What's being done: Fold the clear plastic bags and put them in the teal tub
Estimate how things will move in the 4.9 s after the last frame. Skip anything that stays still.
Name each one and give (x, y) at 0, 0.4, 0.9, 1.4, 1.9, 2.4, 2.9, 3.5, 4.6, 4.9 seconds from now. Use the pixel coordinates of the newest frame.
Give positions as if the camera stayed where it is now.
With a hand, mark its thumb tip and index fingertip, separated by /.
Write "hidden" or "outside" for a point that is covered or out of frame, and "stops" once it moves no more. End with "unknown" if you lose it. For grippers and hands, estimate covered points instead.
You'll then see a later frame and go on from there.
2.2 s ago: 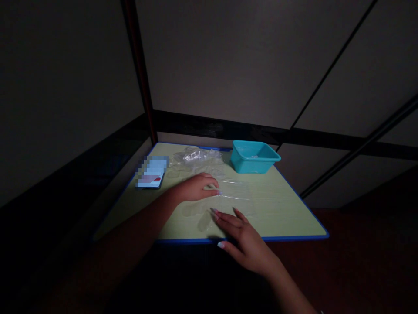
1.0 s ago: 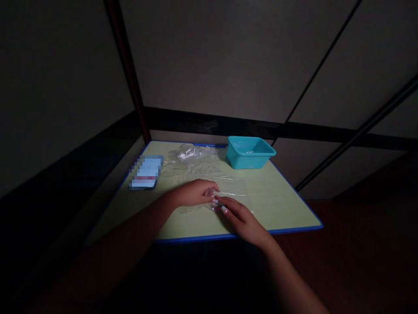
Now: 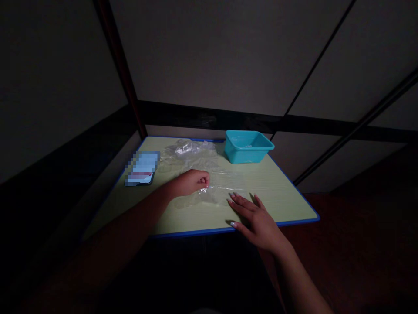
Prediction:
left hand: (208, 186)/(207, 188) (207, 185)/(207, 187) (209, 184)/(209, 186) (211, 182)/(211, 183) (210, 187)/(208, 171) (210, 205)/(211, 173) (215, 201)/(214, 173) (213, 200)/(214, 177) unknown
right hand: (234, 224)/(228, 201) (229, 225)/(224, 197) (219, 230)/(214, 197) unknown

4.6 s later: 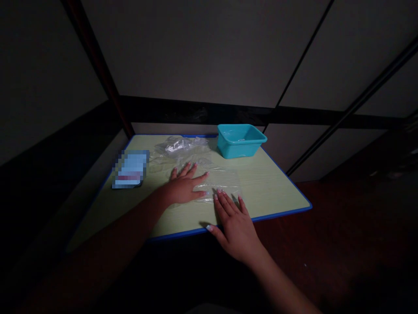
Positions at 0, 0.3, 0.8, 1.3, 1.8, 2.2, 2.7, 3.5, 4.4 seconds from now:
right hand: (208, 226)/(213, 197) (220, 222)/(224, 197) (217, 225)/(224, 197) stops

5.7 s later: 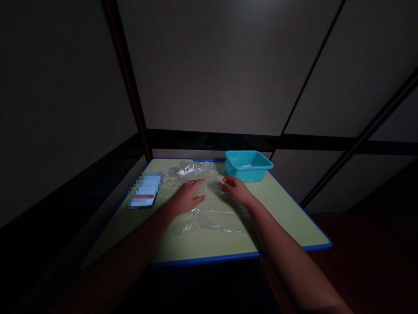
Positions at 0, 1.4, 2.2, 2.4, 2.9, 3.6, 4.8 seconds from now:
left hand: (205, 197)/(207, 181) (209, 209)/(213, 204) (211, 201)/(211, 200) (221, 213)/(225, 194) (218, 210)/(225, 198) (222, 223)/(221, 196) (208, 192)/(216, 182)
right hand: (220, 182)/(222, 187) (227, 189)/(231, 193) (229, 195)/(233, 200) (232, 195)/(232, 200) (230, 193)/(233, 200) (219, 209)/(220, 193) (256, 243)/(245, 223)

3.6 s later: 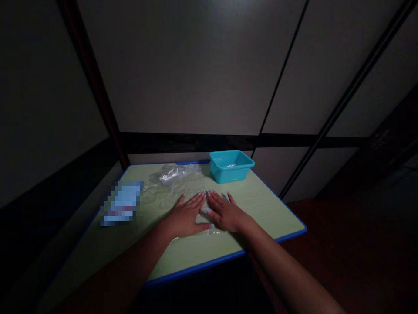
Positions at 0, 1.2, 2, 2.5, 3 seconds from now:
left hand: (211, 227)/(208, 198) (194, 197)/(202, 185) (204, 231)/(206, 203) (206, 229)/(209, 203) (208, 237)/(214, 208)
right hand: (207, 213)/(207, 196) (245, 241)/(233, 223) (248, 252)/(238, 236) (235, 255)/(226, 234) (235, 241)/(225, 228)

